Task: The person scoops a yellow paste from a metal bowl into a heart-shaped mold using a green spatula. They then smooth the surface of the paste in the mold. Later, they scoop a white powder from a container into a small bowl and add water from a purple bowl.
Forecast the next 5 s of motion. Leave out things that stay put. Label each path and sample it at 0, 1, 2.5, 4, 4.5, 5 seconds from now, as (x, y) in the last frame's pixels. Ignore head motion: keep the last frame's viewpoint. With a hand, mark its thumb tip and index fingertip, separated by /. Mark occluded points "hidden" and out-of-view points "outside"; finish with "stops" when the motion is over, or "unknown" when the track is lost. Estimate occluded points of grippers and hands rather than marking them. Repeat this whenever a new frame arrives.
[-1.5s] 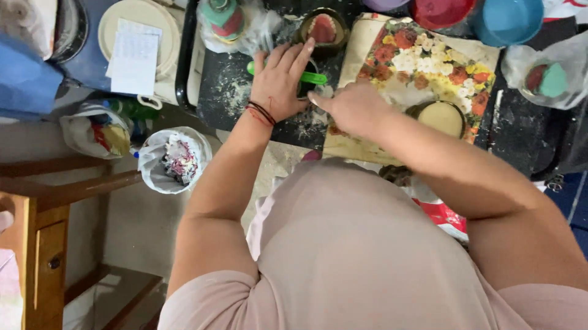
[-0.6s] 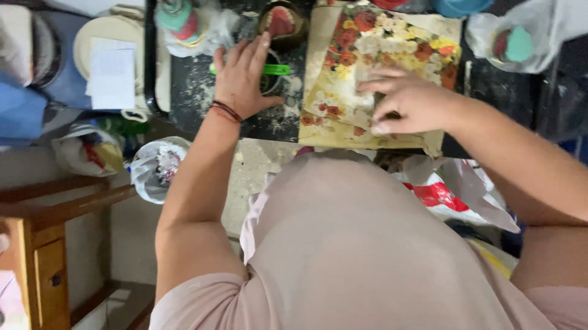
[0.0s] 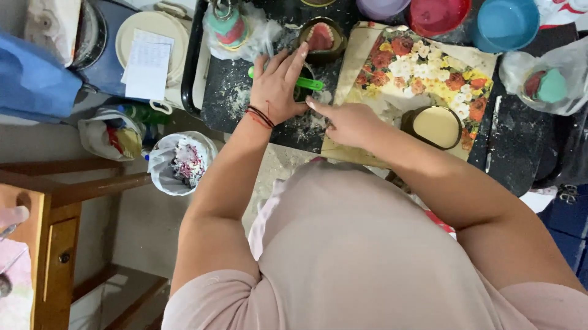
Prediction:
metal mold filled with yellow paste: (435, 126) (456, 122) stops
left hand: (309, 102)/(303, 47) (417, 117)/(399, 107) (411, 117)/(398, 108) (415, 116)/(399, 108) (412, 120)/(401, 113) (412, 115)/(398, 106)
right hand: (327, 129)/(304, 99) (451, 141)/(450, 136) (463, 138)/(459, 133) stops

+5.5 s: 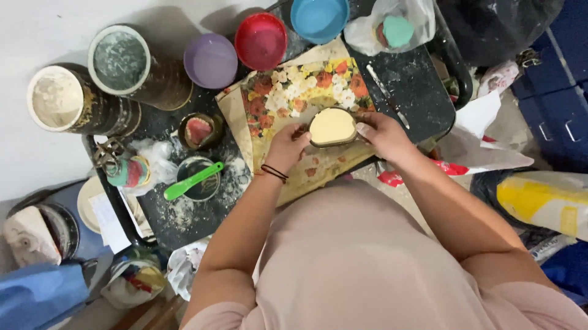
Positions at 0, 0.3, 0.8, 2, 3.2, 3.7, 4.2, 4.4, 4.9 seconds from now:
metal mold filled with yellow paste: (333, 127) (333, 126) (332, 127) (334, 128) (317, 144) stops
left hand: (309, 132)/(302, 129) (310, 133)/(303, 129) (309, 132)/(301, 129) (313, 135)/(304, 132) (234, 194)/(186, 153) (226, 184)/(186, 154) (227, 182)/(189, 151) (233, 185)/(184, 157) (223, 184)/(182, 157)
right hand: (359, 123)/(358, 117) (360, 121)/(359, 117) (357, 122)/(357, 115) (362, 125)/(360, 122) (222, 190)/(208, 185) (257, 161)/(245, 170) (349, 149)/(360, 154) (306, 171)/(302, 169) (245, 197)/(215, 190)

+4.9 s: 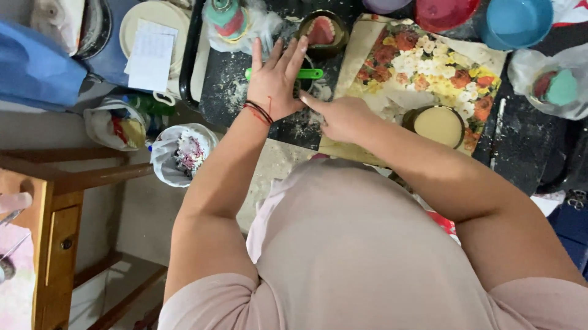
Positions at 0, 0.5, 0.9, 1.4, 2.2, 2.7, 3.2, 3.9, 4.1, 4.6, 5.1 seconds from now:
thin metal knife: (497, 133) (497, 133) (497, 133) (497, 133) (497, 133) (497, 133) (508, 132) (511, 144) (496, 135) (496, 135) (511, 145)
left hand: (304, 97)/(305, 40) (381, 119)/(385, 89) (415, 118)/(404, 109) (416, 114)/(406, 109) (415, 116)/(401, 107) (416, 115)/(401, 106) (418, 113)/(407, 95) (386, 148)/(391, 132) (385, 149)/(390, 133) stops
right hand: (323, 123)/(299, 95) (481, 129)/(481, 117) (457, 143)/(457, 138) (460, 144)/(457, 141) (463, 145)/(461, 141) (465, 142)/(460, 138) (489, 144)/(497, 139) (476, 134)/(500, 129) (466, 127)/(481, 120) (467, 127)/(485, 124) (474, 134)/(491, 129)

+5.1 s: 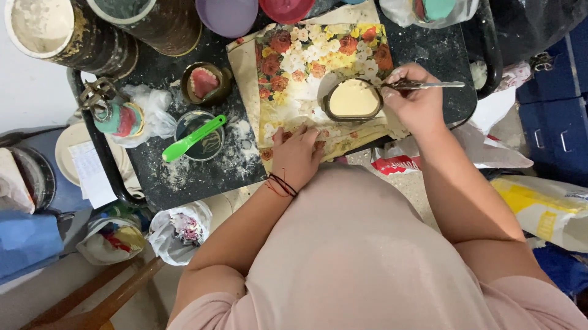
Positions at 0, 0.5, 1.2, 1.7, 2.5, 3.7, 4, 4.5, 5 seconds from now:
thin metal knife: (418, 85) (390, 96) (379, 101) (411, 100) (463, 73) (417, 80) stops
left hand: (321, 149)/(316, 133) (322, 150)/(317, 134) (324, 151)/(318, 134) (324, 151)/(319, 133) (322, 149)/(318, 136) (329, 103)/(321, 101) stops
right hand: (384, 91)/(393, 81) (365, 103)/(372, 90) (355, 104)/(357, 94) (382, 110)/(385, 98) (436, 73)/(447, 68) (384, 103)/(383, 98) stops

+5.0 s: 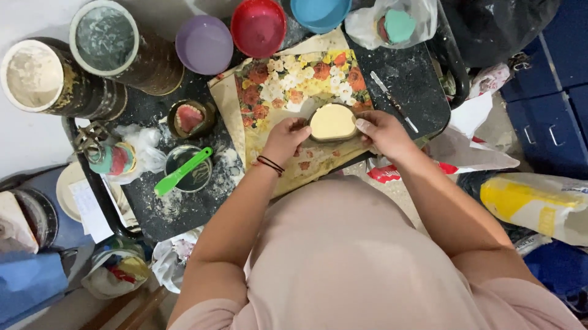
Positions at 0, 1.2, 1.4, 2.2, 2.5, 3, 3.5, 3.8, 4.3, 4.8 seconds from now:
metal mold filled with yellow paste: (333, 123) (334, 124) (334, 124) (322, 132) (322, 132) (322, 132) (319, 131) (321, 130) (424, 153) outside
left hand: (310, 127)/(301, 124) (312, 131)/(303, 126) (321, 132)/(308, 126) (271, 163)/(258, 144) (197, 177)/(157, 163) (209, 172)/(166, 147) (250, 190)/(201, 177) (296, 216)/(254, 201) (340, 255)/(303, 233) (432, 280)/(406, 245)
right hand: (360, 122)/(359, 118) (362, 123)/(363, 117) (361, 121)/(362, 118) (319, 105)/(338, 105) (252, 131)/(266, 151) (241, 171)/(207, 174) (330, 163)/(295, 108) (329, 156)/(302, 109) (437, 176)/(410, 127) outside

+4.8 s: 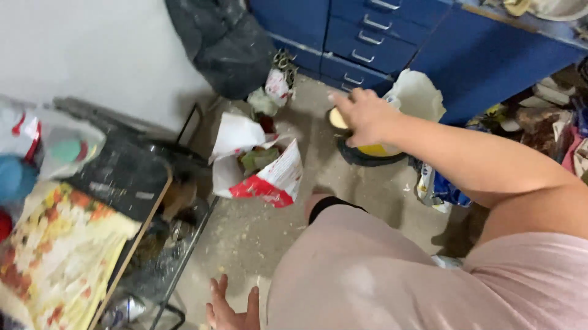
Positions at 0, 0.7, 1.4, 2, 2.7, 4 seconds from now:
metal mold filled with yellow paste: (345, 117) outside outside hidden hidden hidden
left hand: (254, 288)/(208, 280) (324, 92)/(297, 63) (331, 75)/(301, 45) (252, 219)/(253, 225) outside outside
right hand: (348, 145)/(332, 95) outside outside (311, 85)/(317, 87) outside (116, 261)/(61, 258)

